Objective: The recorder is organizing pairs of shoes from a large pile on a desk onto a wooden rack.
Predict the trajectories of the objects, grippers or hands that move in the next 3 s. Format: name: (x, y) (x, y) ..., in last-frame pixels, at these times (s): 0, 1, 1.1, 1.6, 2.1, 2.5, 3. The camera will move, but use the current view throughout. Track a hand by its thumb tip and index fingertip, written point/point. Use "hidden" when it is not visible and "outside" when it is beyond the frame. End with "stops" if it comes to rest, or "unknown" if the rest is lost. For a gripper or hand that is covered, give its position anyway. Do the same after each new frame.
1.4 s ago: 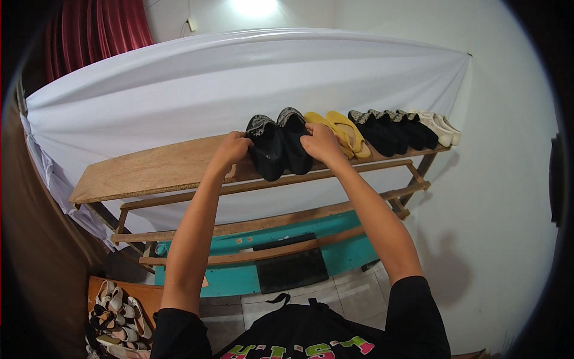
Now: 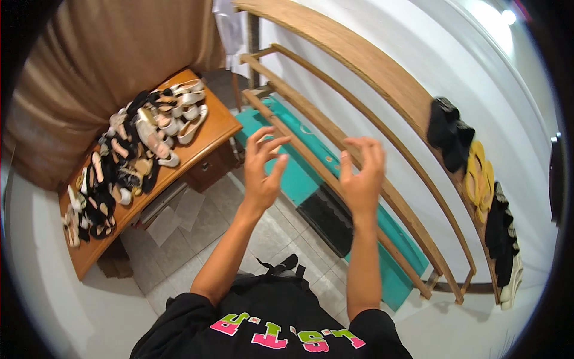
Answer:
black pointed mule with gold embellishment: hidden (83, 203) (83, 203) (93, 206) (92, 202) (96, 197) (89, 199)
left hand: (285, 158)/(288, 142) (100, 230)/(98, 227) (100, 228)/(99, 225) (102, 213)/(101, 213) (99, 210)/(99, 210) (96, 207)/(89, 198) (116, 172)/(117, 175)
right hand: (347, 157)/(349, 145) (115, 214)/(112, 212) (111, 212)/(108, 209) (104, 215)/(102, 209) (99, 204)/(98, 200) (105, 188)/(104, 180) (114, 166)/(116, 151)

